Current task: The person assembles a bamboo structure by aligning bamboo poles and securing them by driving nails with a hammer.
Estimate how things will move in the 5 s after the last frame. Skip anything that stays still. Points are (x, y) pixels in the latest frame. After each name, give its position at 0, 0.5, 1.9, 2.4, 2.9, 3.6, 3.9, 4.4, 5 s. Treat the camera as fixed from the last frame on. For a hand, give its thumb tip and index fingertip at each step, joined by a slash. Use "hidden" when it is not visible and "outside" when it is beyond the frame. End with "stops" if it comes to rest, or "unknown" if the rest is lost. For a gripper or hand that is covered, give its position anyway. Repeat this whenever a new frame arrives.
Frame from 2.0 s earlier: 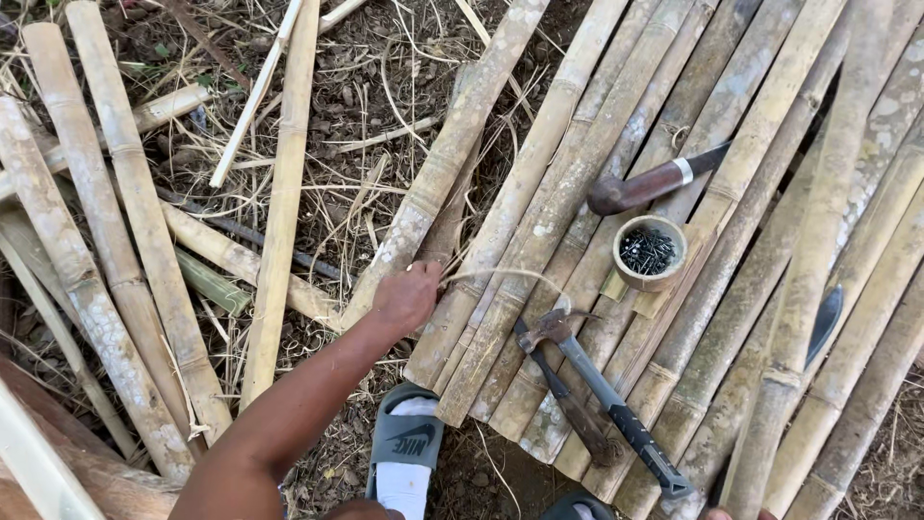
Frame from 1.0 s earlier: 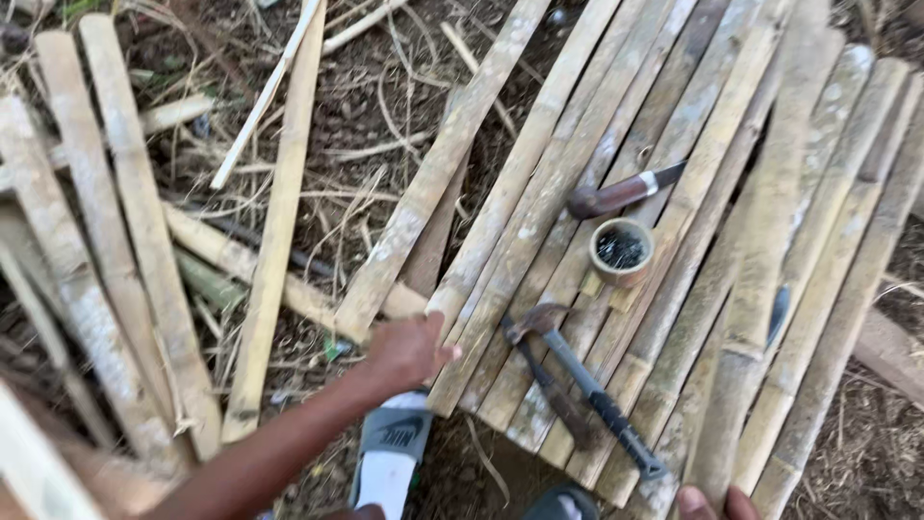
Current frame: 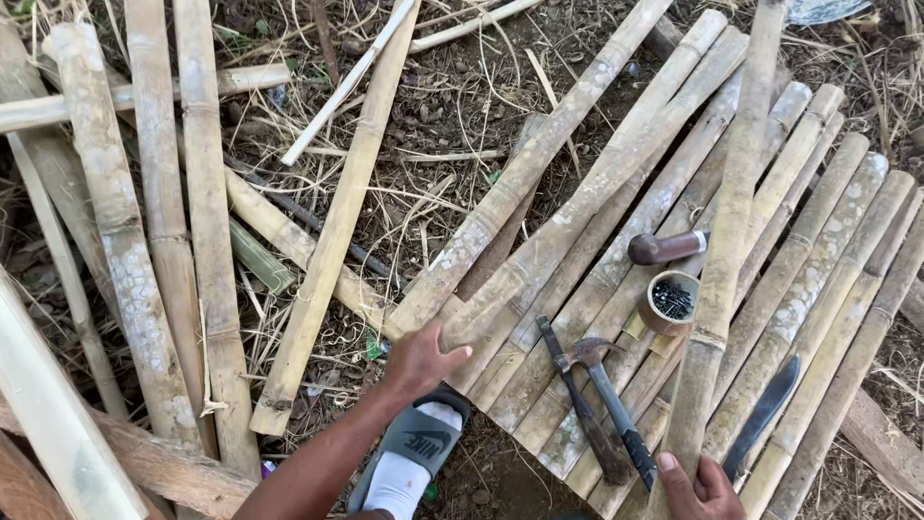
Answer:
yellowish bamboo slat with pale inner side: (729, 231) (738, 227) (552, 215) (547, 219) (534, 217) (543, 214) (543, 214) (550, 218) (533, 213)
greyish-tan speckled bamboo slat: (599, 188) (559, 165) (522, 206) (511, 211) (500, 212) (498, 203) stops
wide bamboo slat with white blotches: (531, 162) (531, 162) (531, 162) (481, 200) (467, 202) (455, 197) stops
left hand: (462, 356)/(440, 345) (458, 339)/(435, 342) (432, 349)/(425, 371) (430, 307)/(409, 275) (425, 305)/(413, 278) (442, 318)/(417, 281) (434, 326)/(394, 311) (448, 356)/(442, 356) (452, 367)/(437, 370)
right hand: (672, 459)/(681, 450) (676, 441)/(684, 436) (481, 394)/(499, 357) (438, 423)/(480, 374) (435, 406)/(470, 353) (476, 406)/(506, 352) (477, 415)/(508, 355) (478, 417)/(512, 358) (534, 398)/(551, 371)

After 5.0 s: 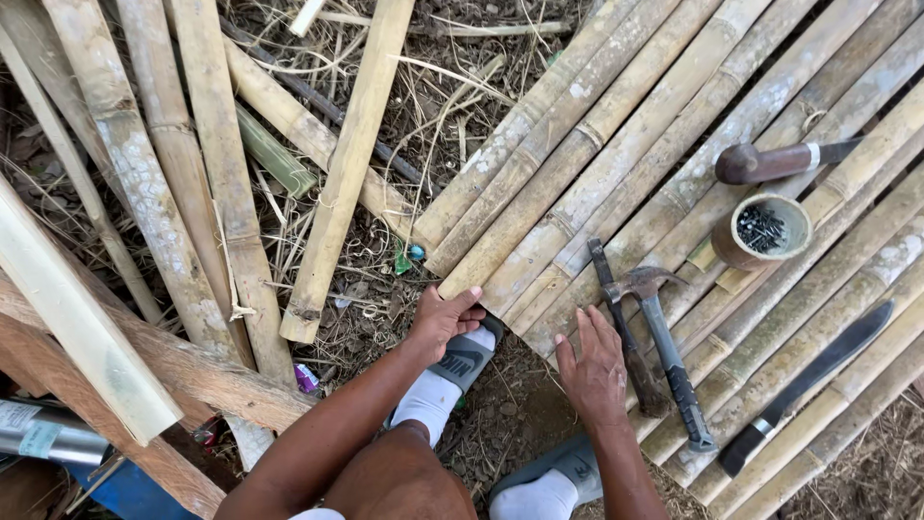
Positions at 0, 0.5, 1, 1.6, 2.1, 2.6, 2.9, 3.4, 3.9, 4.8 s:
yellowish bamboo slat with pale inner side: (603, 123) (618, 110) (631, 105) stops
greyish-tan speckled bamboo slat: (566, 108) (566, 108) (587, 95) (592, 106) (653, 110) (682, 122) (650, 96) (384, 30) (367, 61) (367, 61)
wide bamboo slat with white blotches: (540, 98) (540, 98) (540, 98) (540, 98) (540, 98) (540, 98) (540, 98) (540, 98) (615, 58) (586, 76)
left hand: (474, 293)/(456, 292) (463, 274)/(466, 283) (449, 263)/(455, 278) (475, 279)/(468, 259) (521, 327)/(508, 338) (546, 350)/(535, 361) (544, 357)/(526, 363) (327, 238)/(313, 236) (504, 248)/(474, 194) (509, 253)/(457, 182)
right hand: (561, 340)/(584, 313) (538, 374)/(586, 332) (542, 378)/(591, 332) (544, 379)/(592, 332) (561, 350)/(589, 328) (598, 288)/(580, 291) (579, 277)/(575, 276) (581, 321)/(609, 293) (585, 345)/(640, 313) (581, 339)/(635, 309)

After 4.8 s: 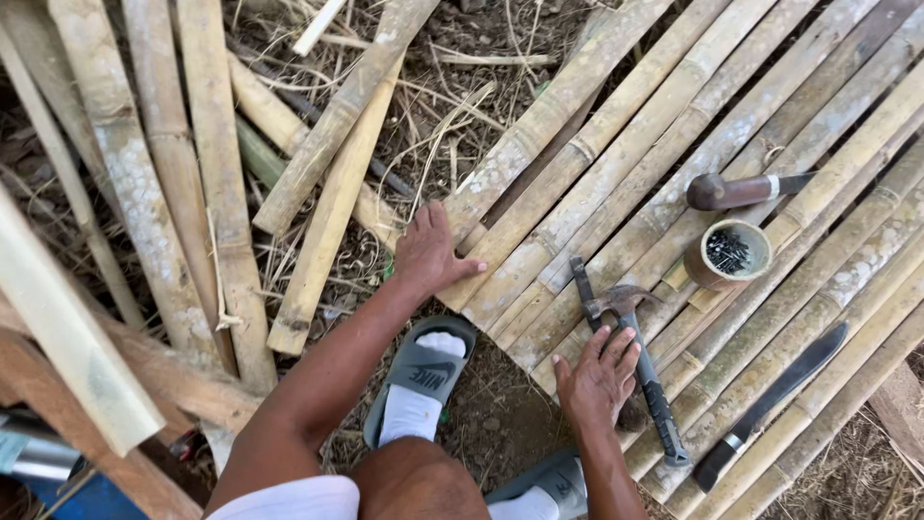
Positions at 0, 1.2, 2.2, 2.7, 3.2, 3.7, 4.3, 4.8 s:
yellowish bamboo slat with pale inner side: (595, 137) (595, 137) (590, 143) (678, 164) (577, 158) (433, 134) (357, 85) (357, 85)
greyish-tan speckled bamboo slat: (351, 104) (351, 104) (351, 104) (351, 104) (351, 104) (399, 69) (592, 128) (640, 117)
left hand: (488, 275)/(440, 208) (540, 259)/(526, 216) (454, 304)/(430, 292) (539, 398)/(527, 392) (420, 201)/(400, 156) (345, 228)/(323, 223) (479, 298)/(459, 293) (490, 293)/(474, 249)
right hand: (557, 359)/(608, 330) (555, 362)/(607, 333) (555, 367)/(608, 335) (624, 288)/(607, 286) (614, 385)/(624, 374) (445, 244)/(476, 208) (620, 386)/(642, 361) (630, 401)/(648, 382)

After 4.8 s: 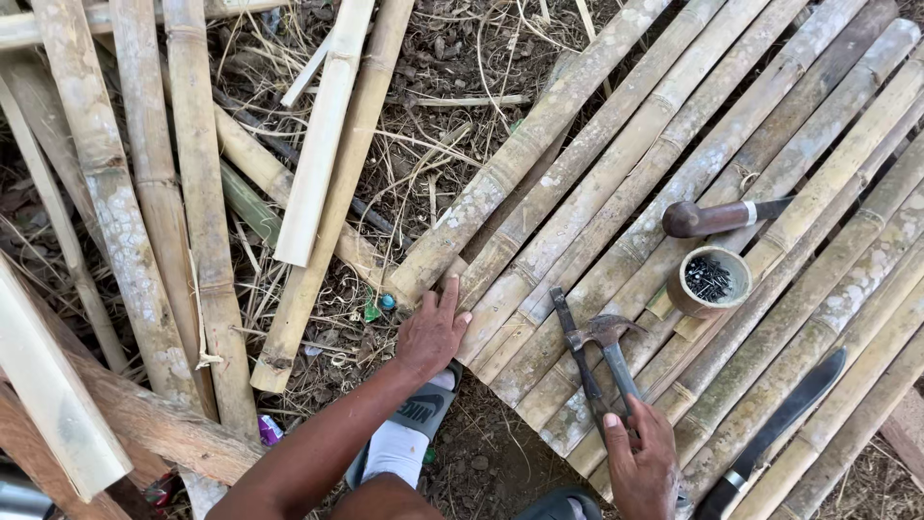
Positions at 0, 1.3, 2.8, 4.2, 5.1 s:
greyish-tan speckled bamboo slat: (592, 140) (567, 150) (565, 171) stops
left hand: (468, 317)/(451, 274) (525, 240)/(507, 202) (497, 293)/(485, 249) (393, 265)/(379, 236) (409, 264)/(394, 233)
right hand: (612, 419)/(630, 398) (607, 417)/(625, 400) (625, 415)/(651, 400) (648, 433)/(672, 422) (634, 431)/(657, 419)

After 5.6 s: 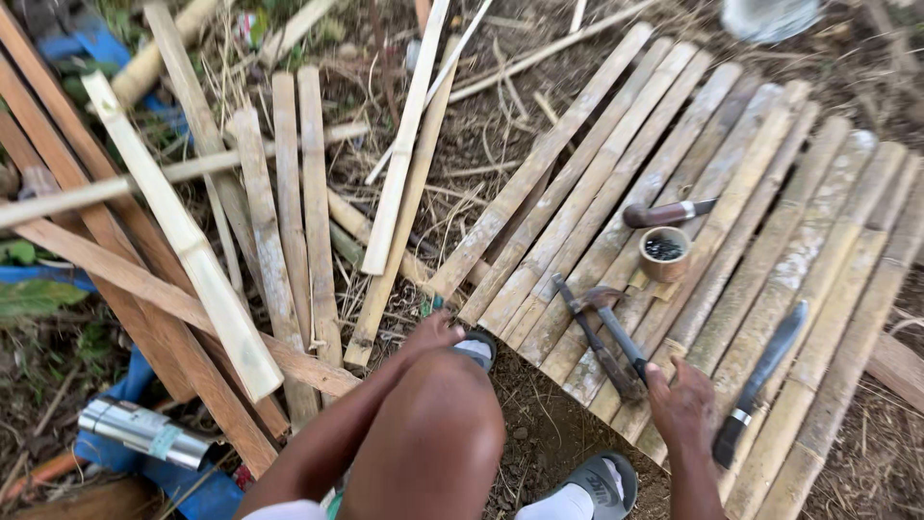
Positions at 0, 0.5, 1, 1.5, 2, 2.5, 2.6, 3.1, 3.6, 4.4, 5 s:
long narrow bamboo strip: (556, 48) (556, 48) (556, 48) (556, 48) outside outside outside (570, 68) (541, 134) (539, 143) (544, 142)
left hand: (453, 330)/(436, 312) (456, 393)/(447, 390) (472, 218)/(465, 223) (482, 50)/(480, 41) (463, 56)/(462, 25) (489, 32)/(483, 41) (502, 34)/(500, 41) (496, 171)/(489, 195) (463, 256)/(457, 267) (436, 288)/(430, 291) (449, 272)/(443, 273)
right hand: (652, 369)/(675, 359) (613, 309)/(623, 303) (591, 196)/(613, 186) (571, 156)/(600, 146) (564, 156)/(591, 147) (563, 158)/(588, 149) (564, 158)/(589, 149) (584, 159)/(610, 147) (687, 315)/(712, 291) (631, 400)/(643, 381) (637, 418)/(650, 398)

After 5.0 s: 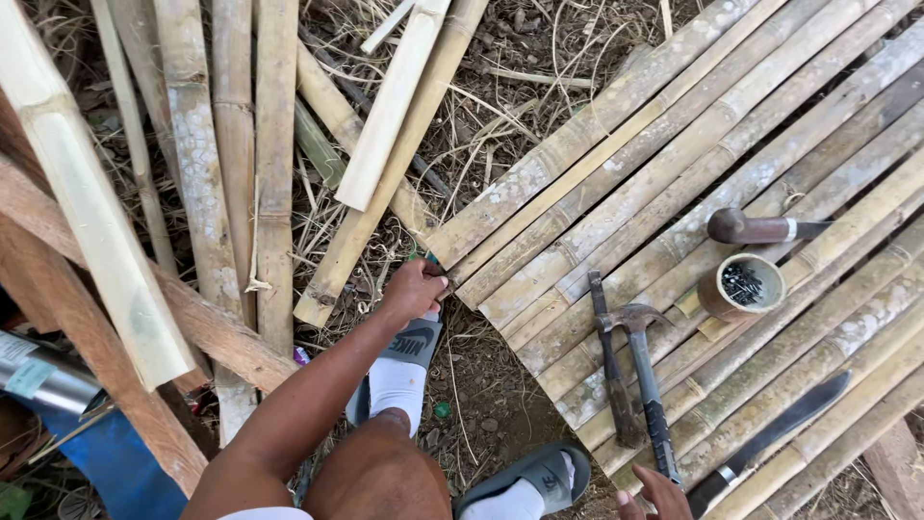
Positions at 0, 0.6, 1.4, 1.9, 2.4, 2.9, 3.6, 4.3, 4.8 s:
greyish-tan speckled bamboo slat: (628, 162) (628, 162) (628, 162) (628, 162) (628, 162) (628, 162) (659, 147) (611, 186) (598, 186)
long narrow bamboo strip: (614, 140) (661, 144) hidden hidden hidden outside (375, 102) stops
left hand: (445, 280)/(437, 275) (477, 321)/(474, 319) outside outside outside outside (487, 306)/(476, 307) (485, 299)/(479, 310) (483, 298)/(479, 307)
right hand: (619, 489)/(636, 465) (614, 483)/(635, 460) (644, 504)/(669, 466) outside/(705, 484) outside/(740, 507) outside (624, 499)/(639, 480) (628, 427)/(650, 414) (650, 445)/(674, 430)

